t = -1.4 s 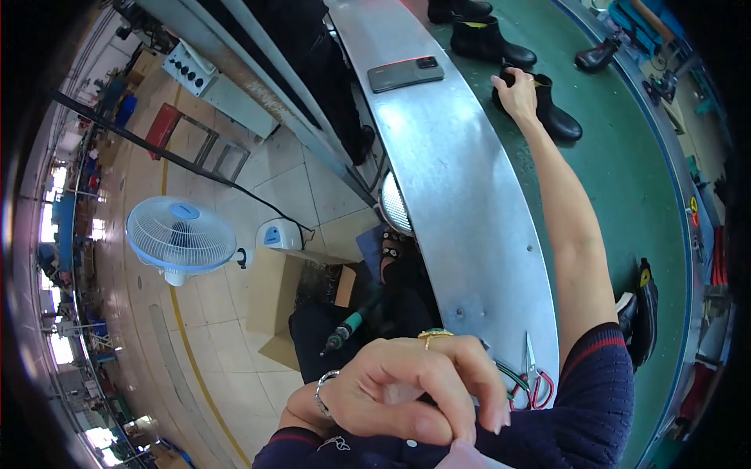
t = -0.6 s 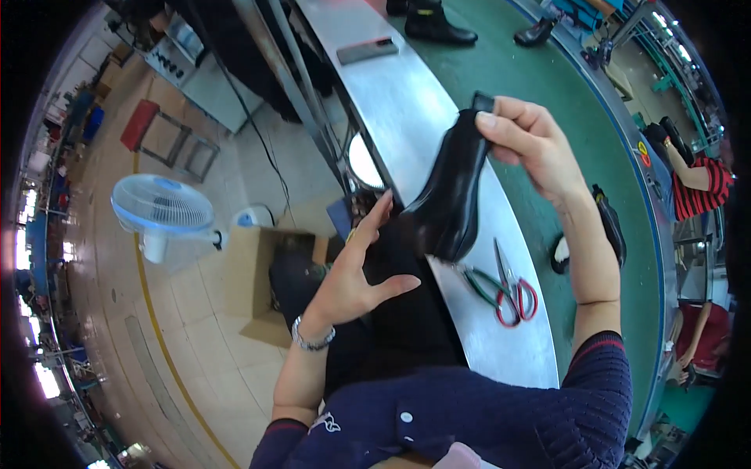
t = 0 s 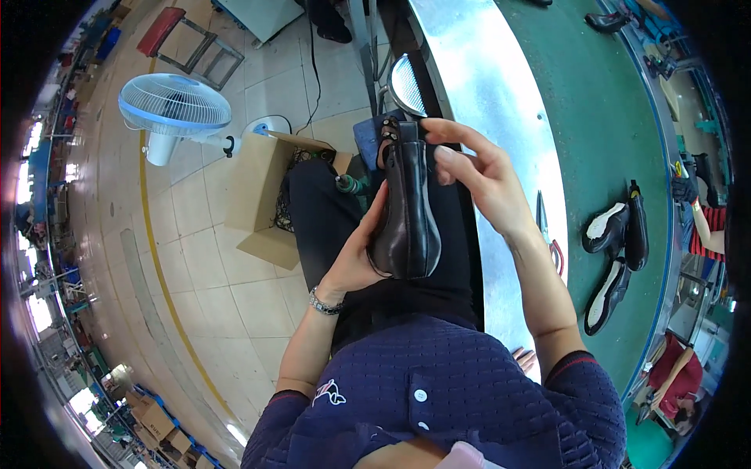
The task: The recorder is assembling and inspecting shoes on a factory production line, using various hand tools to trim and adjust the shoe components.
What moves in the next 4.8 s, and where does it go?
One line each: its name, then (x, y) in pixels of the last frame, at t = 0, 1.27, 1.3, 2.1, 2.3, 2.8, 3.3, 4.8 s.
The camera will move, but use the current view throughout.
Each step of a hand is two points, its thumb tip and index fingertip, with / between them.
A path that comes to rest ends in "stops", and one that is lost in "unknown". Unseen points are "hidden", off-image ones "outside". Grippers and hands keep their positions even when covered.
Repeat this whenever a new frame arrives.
black leather ankle boot: (405, 205) (359, 219) (359, 219) (355, 220) (353, 222) (359, 222) stops
green-handled lasting pliers: hidden (375, 197) (371, 196) (364, 182) (365, 179) (369, 176) (377, 169) (322, 168)
left hand: (407, 274)/(377, 183) (350, 198)/(338, 181) (350, 198)/(332, 180) (322, 176)/(316, 162) (317, 183)/(316, 166) (324, 188)/(325, 169) (325, 186)/(327, 168) (323, 190)/(295, 166)
right hand: (437, 152)/(425, 134) (385, 211)/(377, 167) (382, 210)/(374, 168) (368, 197)/(364, 161) (374, 196)/(367, 160) (383, 191)/(369, 152) (397, 192)/(379, 152) (360, 174)/(316, 134)

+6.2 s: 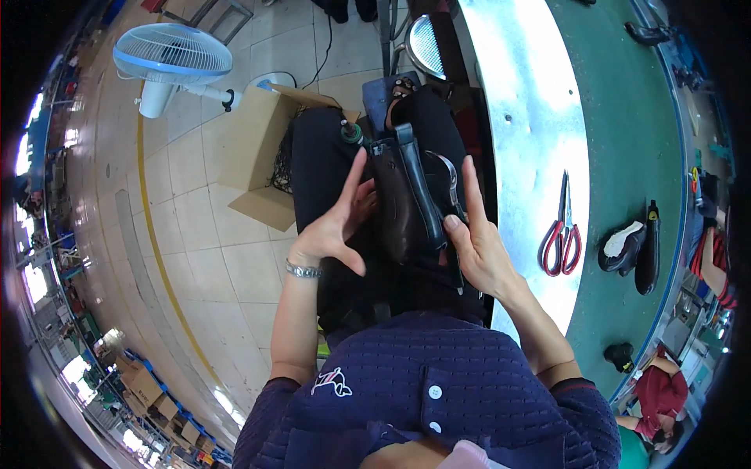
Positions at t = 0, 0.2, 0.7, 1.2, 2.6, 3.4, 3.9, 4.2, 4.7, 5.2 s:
black leather ankle boot: (405, 197) (392, 197) (386, 204) (386, 216) (377, 175) (363, 180) (374, 176) (368, 177) (358, 177) (358, 177)
green-handled lasting pliers: (453, 205) (438, 203) (435, 256) (427, 257) (536, 154) (527, 153) stops
red-handled scissors: (563, 231) (563, 231) (563, 231) (563, 231) (563, 231) (555, 218) (395, 210) (397, 216) (393, 224) (574, 224)
black zip tie: hidden hidden hidden hidden (368, 202) (329, 140) (334, 136) (331, 134) (151, 137) hidden
left hand: (381, 266)/(362, 150) (394, 189)/(377, 142) (400, 177)/(386, 153) (404, 194)/(388, 166) (346, 161)/(374, 159) (307, 166)/(340, 154) (330, 169)/(324, 151) (331, 143)/(314, 122) (188, 129)/(195, 132) (302, 168)/(286, 135)
right hand: (445, 219)/(448, 176) (435, 212)/(428, 195) (423, 252)/(428, 272) (408, 268)/(438, 283) (529, 163)/(538, 146) (546, 258)/(535, 232) (422, 202)/(395, 255) (397, 218)/(415, 264) (399, 228)/(390, 264) (563, 237)/(578, 235)

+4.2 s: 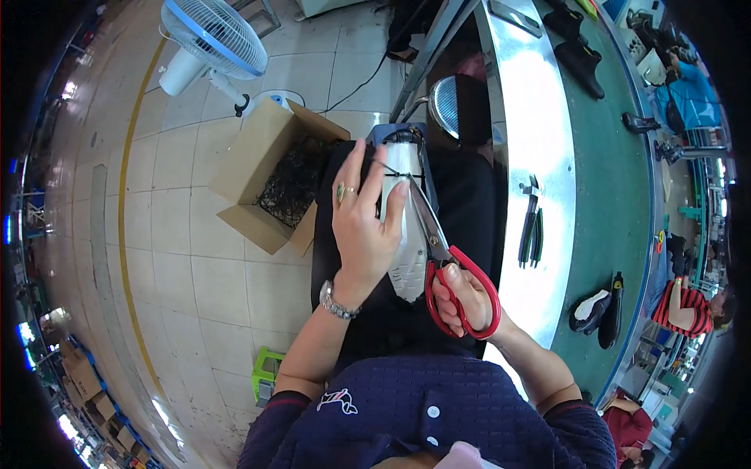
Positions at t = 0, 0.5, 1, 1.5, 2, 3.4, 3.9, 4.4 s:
black leather ankle boot: (406, 220) (396, 218) (396, 218) (447, 155) (436, 146) (452, 164) (460, 156) (460, 163)
green-handled lasting pliers: (530, 219) (530, 219) (530, 219) (532, 212) (535, 198) (542, 156) (528, 162) (523, 160)
red-handled scissors: (446, 260) (440, 268) (556, 280) (543, 286) stops
black zip tie: (399, 175) (278, 106) hidden hidden hidden hidden hidden hidden
left hand: (397, 183)/(384, 158) (340, 122)/(330, 128) (355, 199)/(346, 161) (483, 143)/(475, 117) (465, 112)/(451, 98) (471, 187)/(478, 147) (480, 172)/(479, 140) (478, 182)/(477, 153)
right hand: (447, 262)/(450, 304) (450, 271)/(425, 302) (546, 291)/(557, 290) (515, 220)/(537, 210) (529, 211)/(518, 175) (534, 161)/(537, 124) (526, 168)/(524, 134) (519, 169)/(523, 131)

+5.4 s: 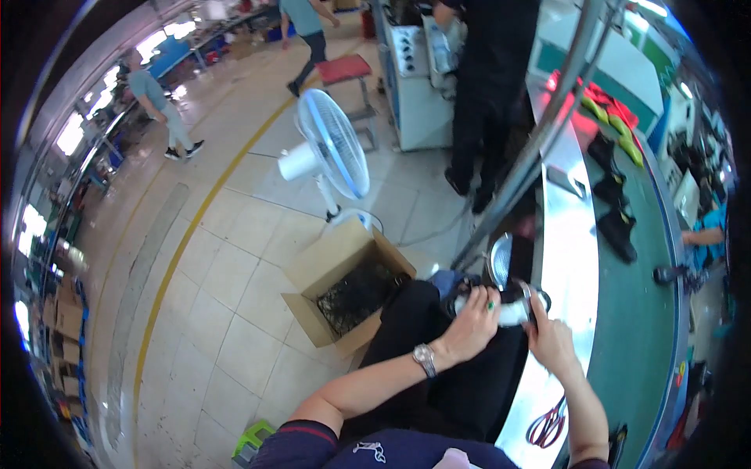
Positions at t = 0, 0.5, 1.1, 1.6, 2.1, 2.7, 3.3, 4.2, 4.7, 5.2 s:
black leather ankle boot: (498, 307) (493, 305) (492, 301) (495, 299) (440, 336) (443, 343) (441, 343) (441, 347) (443, 345) (448, 344)
green-handled lasting pliers: (530, 305) (524, 289) (507, 290) (505, 302) (499, 359) (449, 349) (447, 367) (455, 302) (449, 323) (463, 366)
left hand: (487, 316)/(492, 293) (486, 321)/(491, 298) (463, 322)/(475, 285) (470, 323)/(481, 289) (438, 348)/(422, 318) (416, 350)/(409, 357) (417, 333)/(435, 327) (443, 333)/(445, 310) (444, 346)/(446, 315) (414, 335)/(442, 327)
right hand: (530, 327)/(535, 285) (518, 313)/(529, 272) (502, 318)/(517, 276) (508, 322)/(513, 287) (497, 366)/(497, 335) (463, 374)/(451, 344) (462, 382)/(445, 348) (468, 326)/(446, 292) (468, 343)/(447, 309) (498, 372)/(441, 360)

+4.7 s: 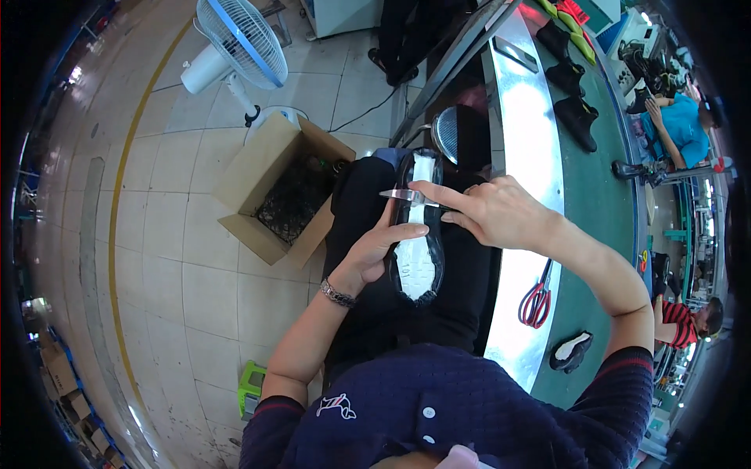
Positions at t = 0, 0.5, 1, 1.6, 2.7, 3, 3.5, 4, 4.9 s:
green-handled lasting pliers: (425, 199) (454, 249) (445, 261) (417, 239) (405, 318) (409, 318) (430, 292) (432, 247) (488, 274)
left hand: (423, 228)/(411, 193) (383, 222)/(411, 207) (409, 232)/(399, 201) (414, 264)/(398, 208) (415, 299)/(386, 230) (429, 300)/(397, 223) (425, 313)/(399, 229) (428, 310)/(416, 245) (433, 214)/(419, 199)
right hand: (451, 220)/(421, 182) (494, 252)/(428, 246) (471, 264)/(425, 245) (448, 254)/(406, 219) (444, 307)/(393, 290) (446, 314)/(400, 295) (457, 298)/(410, 279) (461, 263)/(417, 228) (484, 297)/(494, 247)

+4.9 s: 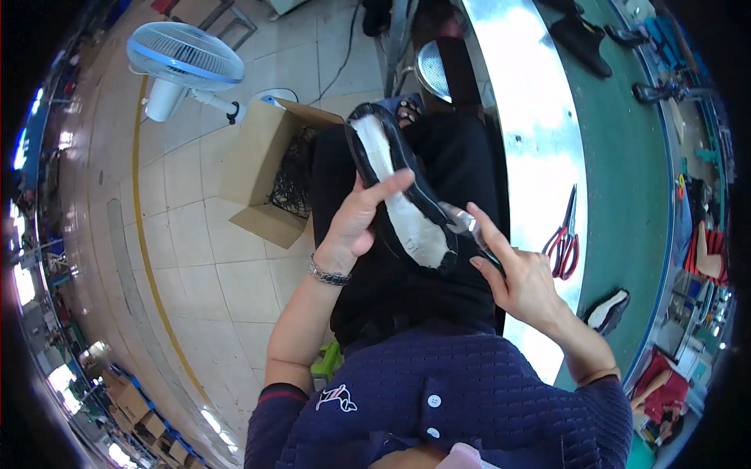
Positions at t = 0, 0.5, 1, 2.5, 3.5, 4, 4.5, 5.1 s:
black leather ankle boot: (401, 190) (419, 193) (430, 233) (470, 247) (635, 226) (647, 243) stops
green-handled lasting pliers: (479, 238) (508, 259) (478, 288) (553, 225) stops
black leather ankle boot: (581, 42) (581, 42) (581, 42) (581, 42) (581, 42) (581, 42) (586, 54) (592, 69)
left hand: (401, 177)/(394, 158) (430, 259)/(386, 164) (433, 232)/(412, 180) (404, 146)/(454, 208) (390, 191)/(411, 199) (401, 199)/(414, 201) (402, 198)/(414, 198) (406, 196)/(419, 195)
right hand: (482, 263)/(482, 204) (500, 260)/(489, 256) (467, 274)/(461, 300) (513, 246)/(523, 197) (617, 227)/(627, 228) (587, 48)/(606, 47) (563, 50)/(577, 42) (586, 53)/(592, 57)

